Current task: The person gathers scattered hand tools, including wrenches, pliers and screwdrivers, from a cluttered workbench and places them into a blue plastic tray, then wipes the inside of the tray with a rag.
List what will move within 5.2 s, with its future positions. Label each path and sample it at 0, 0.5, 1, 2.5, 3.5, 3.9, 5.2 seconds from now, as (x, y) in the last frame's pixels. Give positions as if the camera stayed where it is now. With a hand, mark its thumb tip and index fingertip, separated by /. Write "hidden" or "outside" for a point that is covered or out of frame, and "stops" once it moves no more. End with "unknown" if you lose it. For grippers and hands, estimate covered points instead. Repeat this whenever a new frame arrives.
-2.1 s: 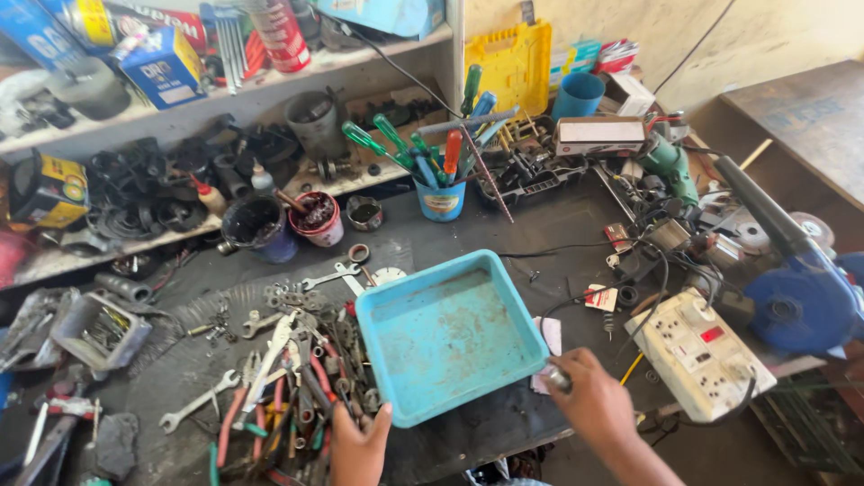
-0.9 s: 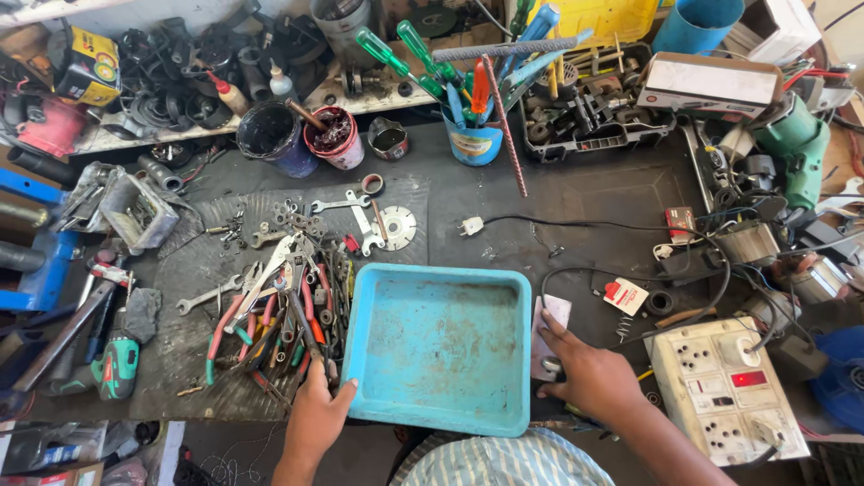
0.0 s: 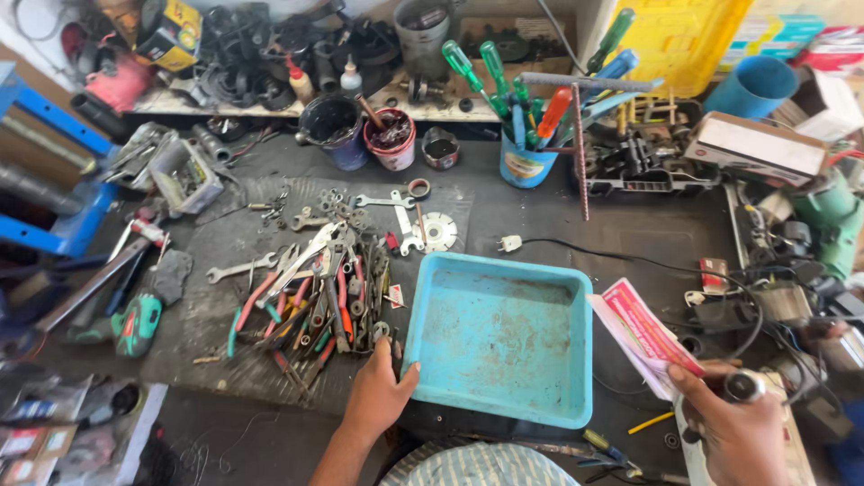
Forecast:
blue plastic tray: (499, 339) (483, 345) (473, 342) (522, 363) (475, 350) (505, 337) (428, 323)
pink paper leaflet: (643, 337) (614, 331) (642, 268) stops
ratchet wrench: (740, 387) (689, 388) (720, 353) (573, 459) (588, 392) (496, 354) (379, 313)
small worn red-handled pliers: (393, 351) (390, 350) (388, 358) (359, 368) (396, 354) (417, 352) (278, 372)
left hand: (417, 366)/(393, 351) (413, 375)/(391, 351) (406, 376)/(393, 357) (361, 381)/(368, 375) (415, 370)/(409, 345) (434, 357)/(423, 331) (273, 382)/(276, 369)
right hand: (678, 377)/(683, 374) (634, 371)/(640, 372) (689, 314)/(692, 312) outside/(567, 421) (562, 396)/(595, 371) (491, 375)/(496, 332) (383, 356)/(400, 329)

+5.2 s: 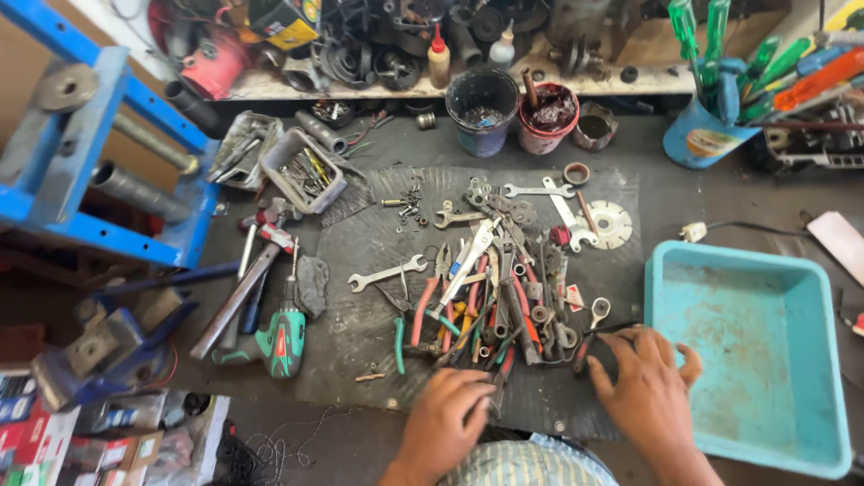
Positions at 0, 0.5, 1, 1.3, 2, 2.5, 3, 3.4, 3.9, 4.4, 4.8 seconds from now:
small worn red-handled pliers: (494, 392) (486, 404) (542, 402) (587, 387) (599, 355) (570, 354) (563, 351) (357, 277) (349, 283) stops
silver locking pliers: (467, 262) (467, 262) (467, 262) (467, 262) (467, 262) (467, 262) (467, 262) (467, 262) (473, 252) (494, 238) (702, 316)
left hand: (485, 402)/(487, 387) (465, 412)/(478, 387) (517, 399)/(516, 387) (560, 378)/(565, 376) (620, 376)/(609, 355) (611, 383)/(599, 351) (603, 368)/(598, 350) (387, 276)/(335, 251) (460, 284)/(445, 275) (492, 294)/(477, 285) (562, 339)/(547, 320)
right hand: (593, 366)/(606, 335) (580, 362)/(577, 334) (579, 416)/(580, 358) (639, 403)/(588, 365) (601, 401)/(589, 382) (586, 405)/(578, 363) (575, 399)/(577, 362) (619, 353)/(651, 309) (596, 369)/(618, 312) (623, 369)/(650, 308) (685, 315)/(652, 291)

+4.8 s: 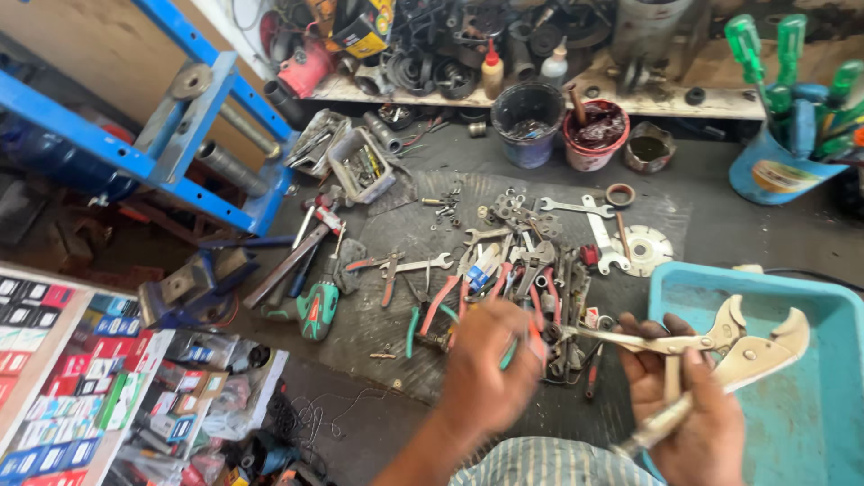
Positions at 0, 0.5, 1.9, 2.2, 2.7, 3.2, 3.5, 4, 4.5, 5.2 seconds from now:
silver locking pliers: (715, 358) (700, 363) (662, 353) (664, 369) (611, 367) (615, 413) (623, 429) (602, 414) (649, 441) (683, 469)
red-handled combination pliers: (448, 290) (448, 290) (622, 343) (615, 384) (552, 380) (556, 426) (562, 435) (537, 422) (592, 411) (619, 440)
green-handled long-nose pliers: (424, 313) (424, 313) (424, 313) (422, 310) (422, 314) (561, 426) (571, 439) (529, 409) (549, 432) (566, 465)
yellow-handled pliers: (469, 326) (469, 326) (469, 326) (469, 326) (469, 326) (469, 326) (474, 323) (455, 337) (585, 461) outside
pink-handled pliers: (501, 279) (501, 279) (501, 279) (501, 279) (501, 279) (501, 279) (501, 279) (501, 279) (497, 290) (444, 232)
left hand: (540, 346)/(531, 326) (472, 307)/(443, 290) (609, 398)/(599, 380) (443, 323)/(400, 292) (429, 327)/(432, 301) (478, 350)/(457, 300) (469, 348)/(465, 297) (451, 367)/(463, 322) (504, 295)/(491, 280) (445, 251)/(454, 225)
right hand: (691, 352)/(666, 323) (662, 369)/(642, 345) (626, 358)/(605, 351) (616, 373)/(612, 360) (578, 364)/(562, 360) (572, 416)/(566, 403) (579, 418)/(580, 410) (569, 428)/(560, 395) (598, 445)/(600, 408) (632, 482)/(624, 434)

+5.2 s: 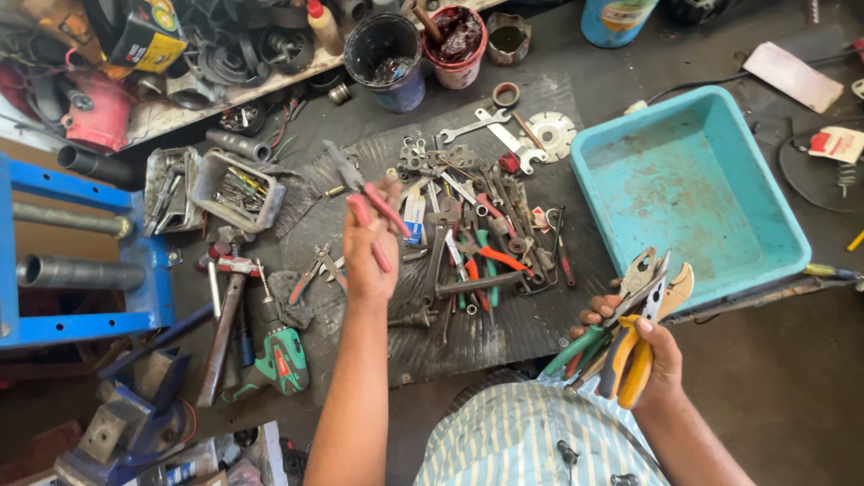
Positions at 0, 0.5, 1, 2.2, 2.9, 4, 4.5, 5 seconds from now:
blue plastic tray: (689, 200) (689, 200) (689, 200) (688, 196) (647, 73) (601, 204) (567, 265) (471, 315)
silver locking pliers: (675, 289) (705, 260) (704, 209) (622, 193) (634, 142) hidden hidden (606, 186)
red-handled combination pliers: (621, 297) (651, 268) (680, 272) (647, 233) (650, 222) hidden hidden (586, 222)
green-handled long-nose pliers: (583, 344) (606, 319) (683, 230) (688, 278) (619, 252) hidden hidden (602, 262)
yellow-handled pliers: (635, 344) (657, 320) (668, 268) (631, 267) (617, 227) hidden hidden (580, 256)
pink-handled pliers: (367, 205) (516, 271) (631, 261) (622, 234) (644, 203) hidden hidden (573, 205)
dark grey rag: (289, 300) (289, 300) (289, 300) (289, 300) (289, 300) (289, 300) (268, 293) (420, 284)
left hand: (379, 223)/(373, 193) (531, 281)/(524, 233) (646, 256)/(637, 232) (629, 261)/(601, 238) (622, 170)/(599, 171) (475, 272)/(451, 265) (259, 298)/(251, 293) (408, 320)/(409, 292)
right hand: (643, 324)/(614, 291) (662, 296)/(632, 272) (663, 244)/(647, 243) (613, 237)/(650, 179) (634, 202)/(615, 195) (678, 253)/(645, 212) (647, 303)/(632, 248) (520, 361)/(532, 287)

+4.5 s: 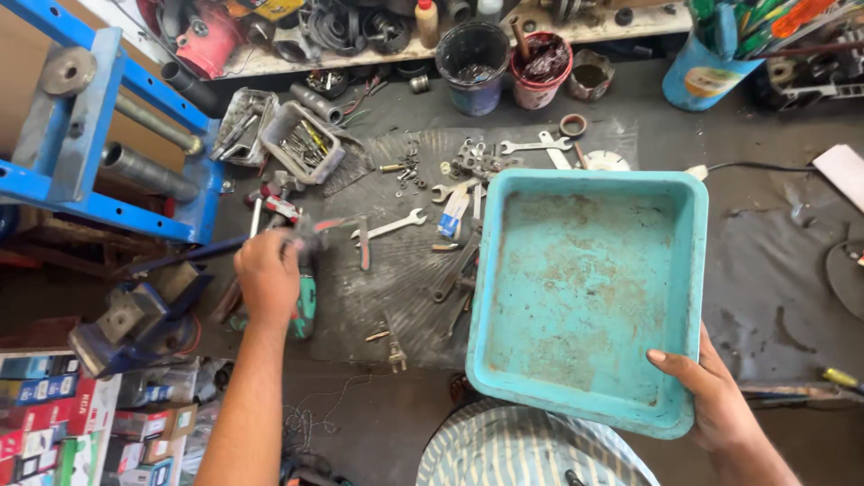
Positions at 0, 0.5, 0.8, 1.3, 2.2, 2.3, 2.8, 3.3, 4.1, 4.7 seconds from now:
blue plastic tray: (589, 300) (485, 314) (450, 305) (430, 311) (534, 333) (561, 347) (726, 405) (709, 371) (712, 366) (727, 360)
dark grey rag: (302, 243) (442, 276) (441, 262) (468, 334) (517, 309) (544, 329) (693, 422) (704, 301) (767, 370) (774, 447)
left hand: (295, 244)/(289, 237) (423, 305)/(432, 279) (429, 282)/(429, 269) (447, 342)/(448, 330) (510, 354)/(514, 323) (529, 391)/(540, 352) (674, 457)/(670, 447) (704, 322)/(697, 298) (752, 400)/(773, 364) outside/(771, 478)
right hand: (659, 356)/(657, 302) (520, 370)/(552, 305) (482, 360)/(483, 291) (469, 369)/(466, 303) (597, 416)/(632, 369) (619, 438)/(655, 390) (802, 485)/(815, 439) (786, 430)/(781, 399) (800, 409)/(775, 388) (808, 410)/(796, 386)

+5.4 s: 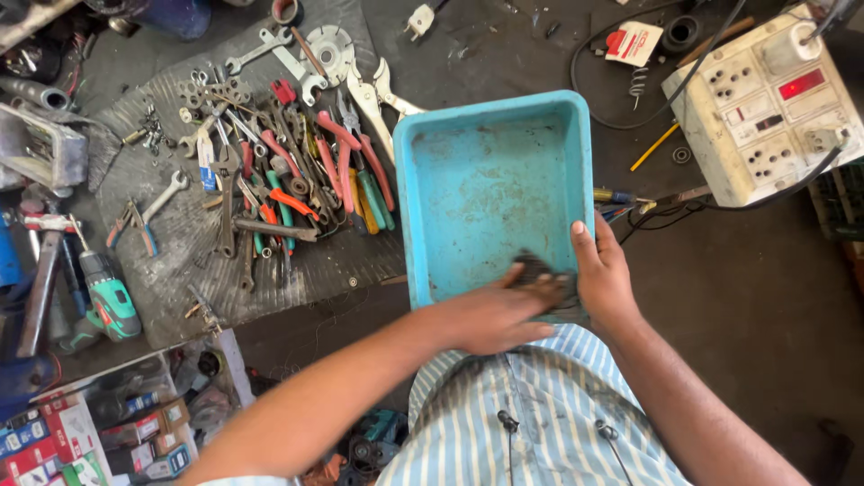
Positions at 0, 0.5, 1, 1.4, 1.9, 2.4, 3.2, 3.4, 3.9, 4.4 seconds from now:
blue plastic tray: (495, 209) (503, 210) (514, 204) (511, 203) (510, 204) (515, 200) (516, 200) (515, 198) (528, 207) (519, 193)
dark grey rag: (543, 279) (465, 303) (454, 202) (497, 157) (472, 166) (446, 133) (460, 139) (456, 137) (536, 140) (520, 224)
left hand: (551, 332)/(561, 288) (479, 325)/(441, 311) (437, 208)/(440, 167) (484, 183)/(483, 179) (430, 225)/(400, 183) (434, 223)/(411, 184) (437, 221)/(413, 186) (436, 219)/(409, 185) (442, 224)/(421, 197) (442, 220)/(417, 196)
right hand: (582, 224)/(576, 207) (581, 227)/(577, 208) (574, 254)/(592, 202) (564, 244)/(585, 202) (505, 268)/(499, 227) (437, 187)/(433, 146) (439, 186)/(434, 140) (445, 192)/(436, 148) (504, 159)/(556, 112) (520, 246)/(488, 230)

